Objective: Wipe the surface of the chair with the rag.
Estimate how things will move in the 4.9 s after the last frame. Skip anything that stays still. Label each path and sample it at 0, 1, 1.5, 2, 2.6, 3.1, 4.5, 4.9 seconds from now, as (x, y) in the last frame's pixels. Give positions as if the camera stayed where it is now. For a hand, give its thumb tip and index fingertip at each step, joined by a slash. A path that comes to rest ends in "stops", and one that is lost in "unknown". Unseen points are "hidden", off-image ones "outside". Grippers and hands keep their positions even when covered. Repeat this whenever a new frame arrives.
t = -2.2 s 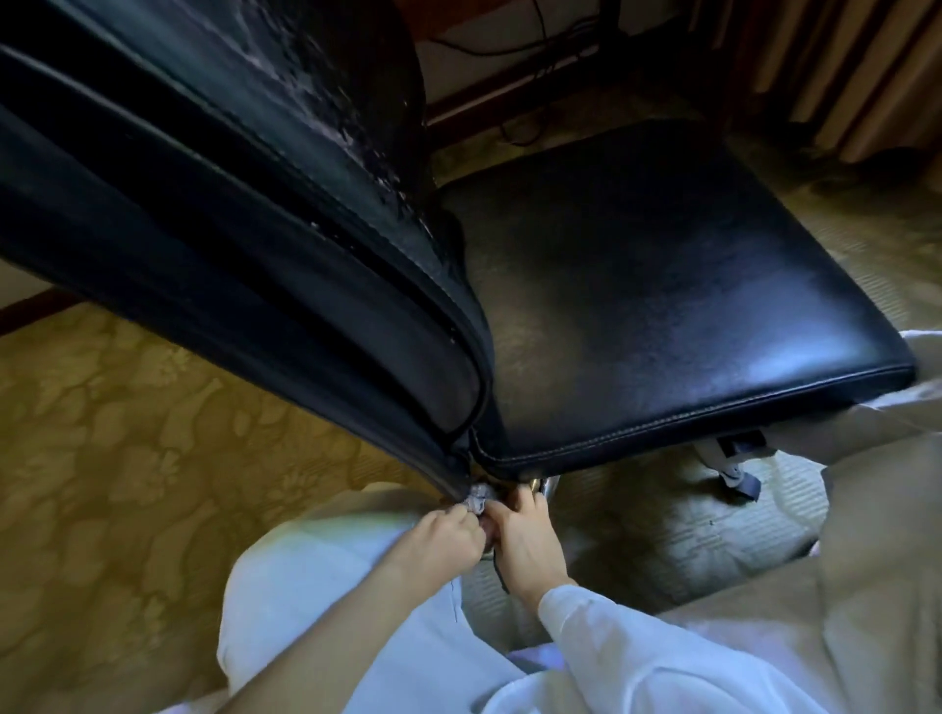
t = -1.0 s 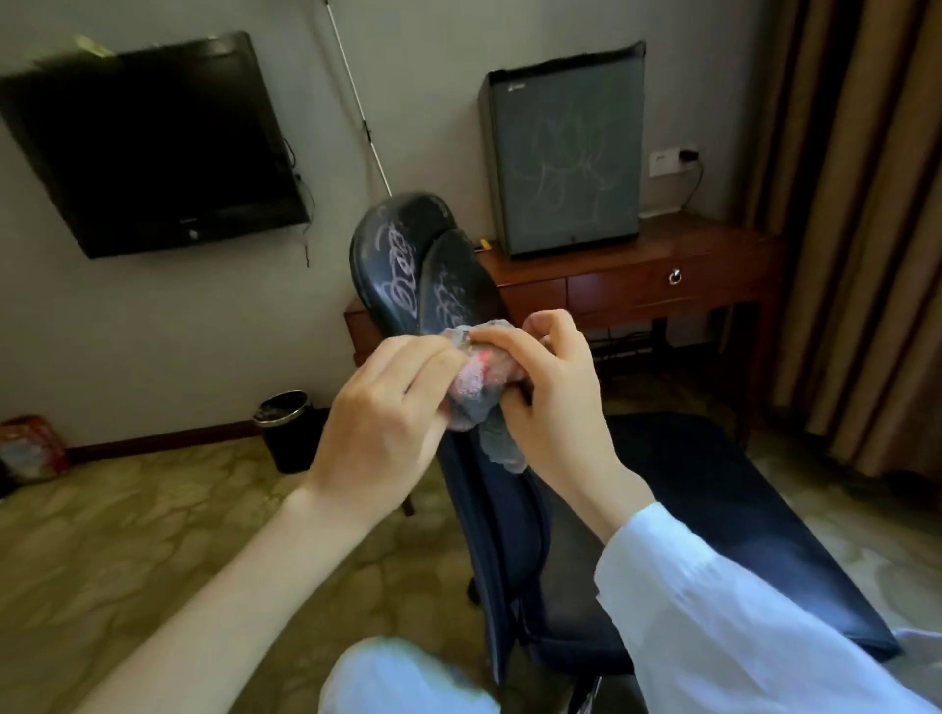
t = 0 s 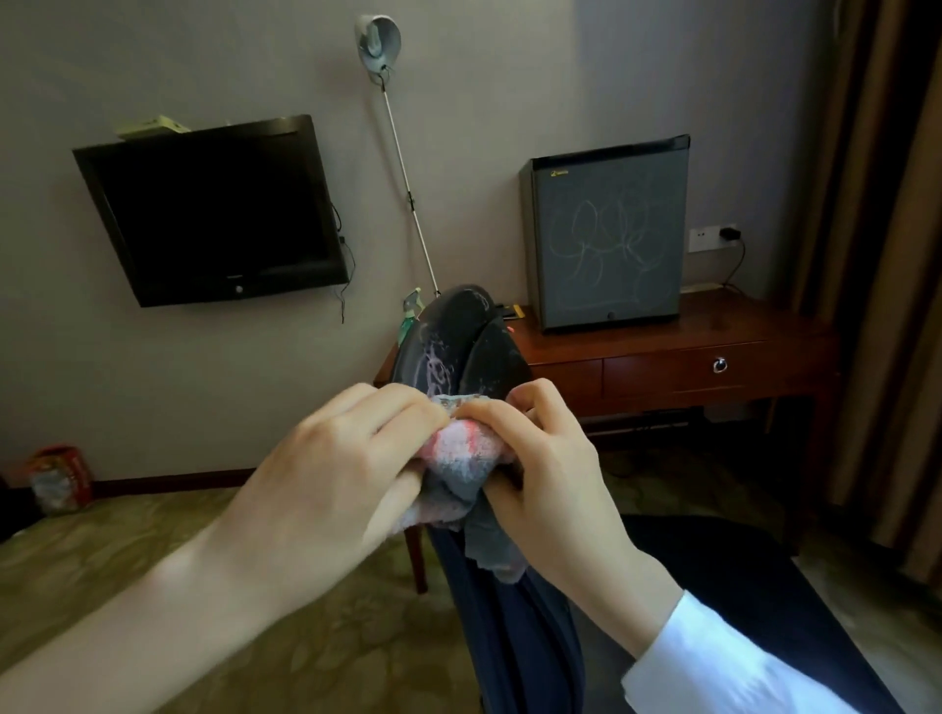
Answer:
grey and pink rag: (465, 468) (475, 329) (548, 477) (488, 418) (518, 414) (474, 316) (476, 286) (472, 283)
left hand: (429, 444)/(448, 418) (443, 300)/(467, 291) (481, 422)/(533, 389) (442, 429)/(441, 387) (464, 345)/(455, 349) (441, 310)/(424, 302) (446, 316)/(433, 294) (448, 316)/(422, 286)
right hand: (478, 461)/(461, 405) (488, 325)/(476, 289) (532, 488)/(520, 396) (487, 438)/(492, 377) (492, 474)/(487, 394) (461, 317)/(466, 293) (467, 277)/(470, 260) (463, 273)/(466, 259)

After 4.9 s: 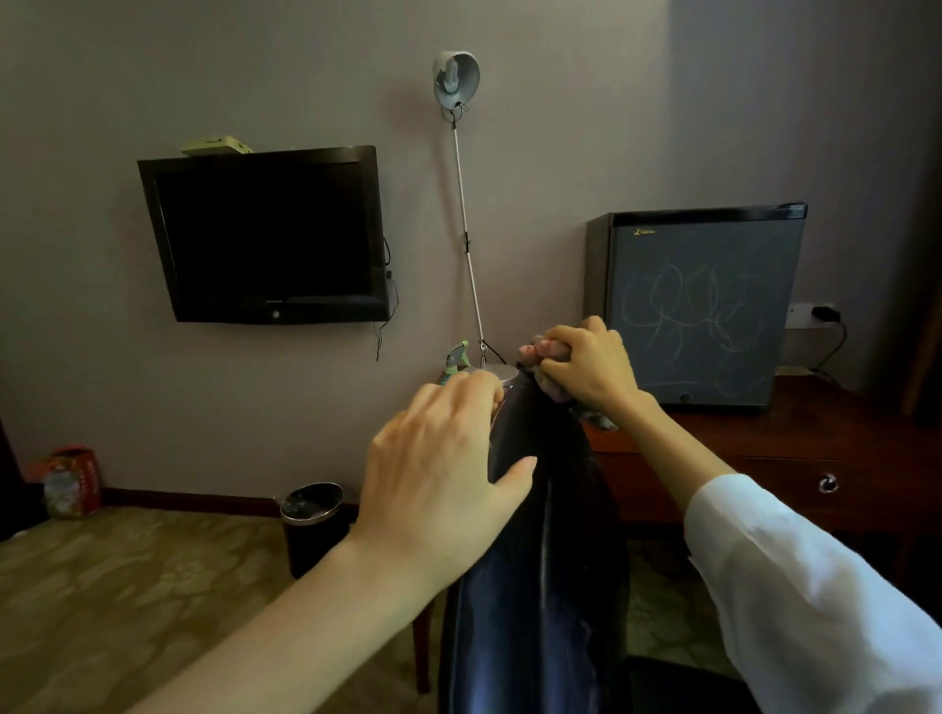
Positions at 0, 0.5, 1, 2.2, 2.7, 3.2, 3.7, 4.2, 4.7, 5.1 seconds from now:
grey and pink rag: (549, 369) (510, 493) (547, 381) outside (594, 438) (602, 459) outside (595, 592) (603, 529) outside
left hand: (542, 460)/(507, 409) (601, 609)/(492, 401) (559, 447)/(480, 341) (569, 507)/(545, 452) (584, 517)/(585, 482) (587, 518)/(597, 478) (576, 517)/(579, 482) (566, 508)/(573, 472) (557, 493)/(567, 458) (565, 503)/(569, 470)
right hand: (541, 356)/(543, 336) (504, 537)/(464, 484) (531, 368)/(523, 345) outside (590, 426)/(591, 394) (596, 456)/(591, 427) outside (582, 613)/(576, 558) (596, 525)/(593, 483) outside

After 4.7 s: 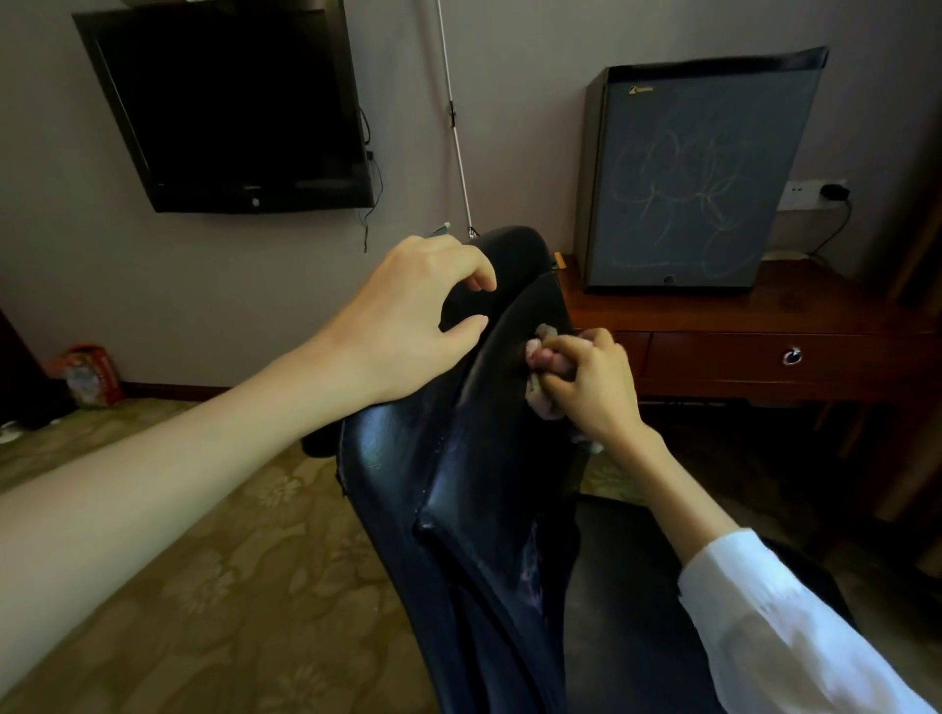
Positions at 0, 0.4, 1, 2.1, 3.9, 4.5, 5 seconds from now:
grey and pink rag: (551, 372) (446, 516) (536, 304) (552, 496) (578, 343) (550, 551) (565, 631)
left hand: (483, 310)/(495, 281) (485, 315)/(492, 288) (496, 319)/(513, 296) (497, 324)/(505, 311) (511, 333)/(526, 312) (567, 529)/(590, 477) (520, 637)/(557, 597)
right hand: (544, 368)/(545, 333) (429, 554)/(419, 493) (524, 291)/(528, 258) (546, 508)/(532, 465) (574, 344)/(569, 319) (522, 567)/(520, 490) (555, 659)/(577, 578)

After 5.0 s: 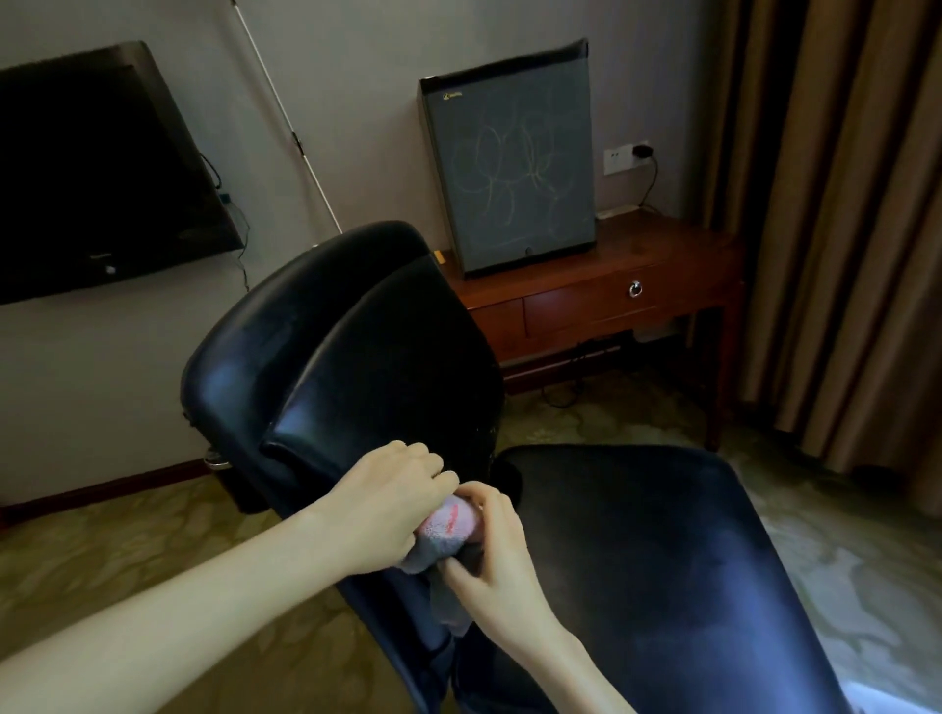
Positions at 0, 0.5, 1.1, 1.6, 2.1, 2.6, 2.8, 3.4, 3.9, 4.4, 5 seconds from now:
grey and pink rag: (446, 536) (457, 517) (461, 573) (470, 559) (461, 551) (473, 491) (496, 415) (474, 442) (438, 555) (507, 436) (501, 440)
left hand: (412, 553)/(436, 513) (442, 511)/(461, 471) (427, 590)/(458, 573) (435, 575)/(463, 558) (407, 568)/(443, 547) (461, 491)/(483, 470) (496, 409)/(508, 390) (472, 428)/(491, 423) (393, 578)/(424, 563) (505, 427)/(525, 415) (503, 424)/(515, 416)
right hand: (444, 561)/(444, 491) (451, 542)/(454, 481) (460, 619)/(455, 554) (465, 596)/(464, 538) (460, 587)/(463, 536) (469, 510)/(467, 473) (494, 433)/(497, 401) (474, 462)/(472, 428) (433, 587)/(440, 526) (501, 458)/(510, 423) (496, 459)/(497, 422)

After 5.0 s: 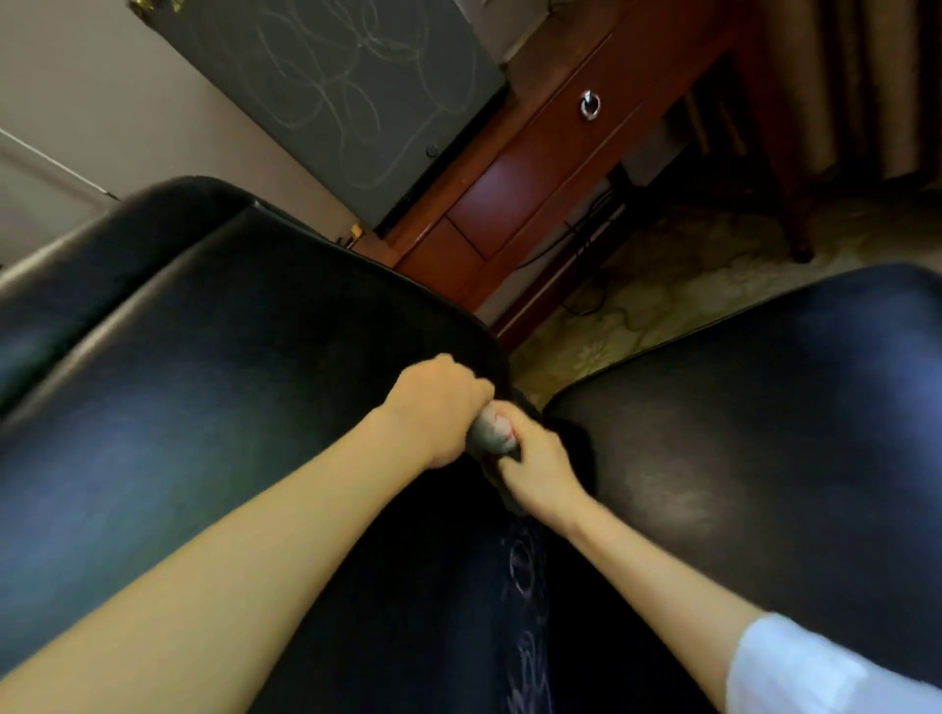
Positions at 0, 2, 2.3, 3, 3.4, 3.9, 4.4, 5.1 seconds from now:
grey and pink rag: (492, 433) (573, 410) (490, 584) (565, 482) (538, 438) (513, 397) (491, 632) (559, 461)
left hand: (474, 415)/(492, 387) (579, 377)/(575, 364) (537, 569)/(528, 548) (562, 489)/(578, 458) (603, 314)/(601, 300) (554, 421)/(546, 405) (537, 673)/(527, 646) (577, 482)/(588, 446)

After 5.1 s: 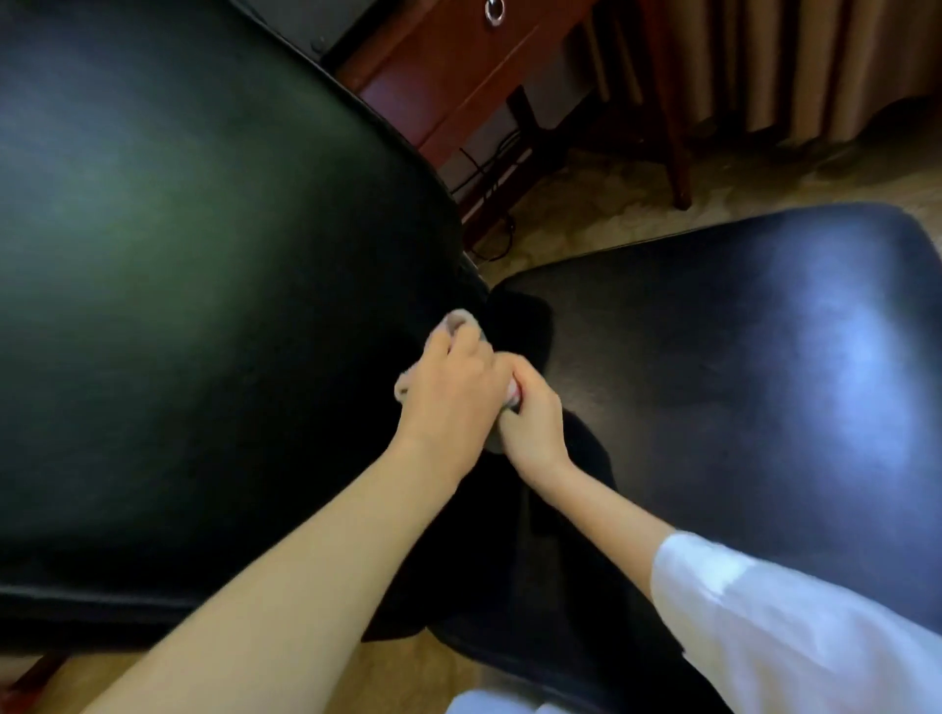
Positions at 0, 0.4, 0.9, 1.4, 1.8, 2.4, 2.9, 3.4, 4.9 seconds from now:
grey and pink rag: (459, 371) (461, 305) (412, 433) (351, 698) (403, 481) (461, 255) (417, 373) (331, 660) (384, 515)
left hand: (476, 388)/(487, 353) (471, 331)/(474, 308) (441, 464)/(437, 445) outside/(382, 685) (438, 512)/(445, 482) (464, 327)/(449, 315) (449, 402)/(444, 380) outside/(381, 670) (391, 574)/(413, 528)
right hand: (500, 408)/(486, 369) (465, 357)/(458, 338) (434, 486)/(425, 459) outside/(376, 697) (452, 519)/(433, 477) (484, 286)/(474, 288) (440, 415)/(432, 397) outside/(370, 683) (401, 559)/(399, 531)

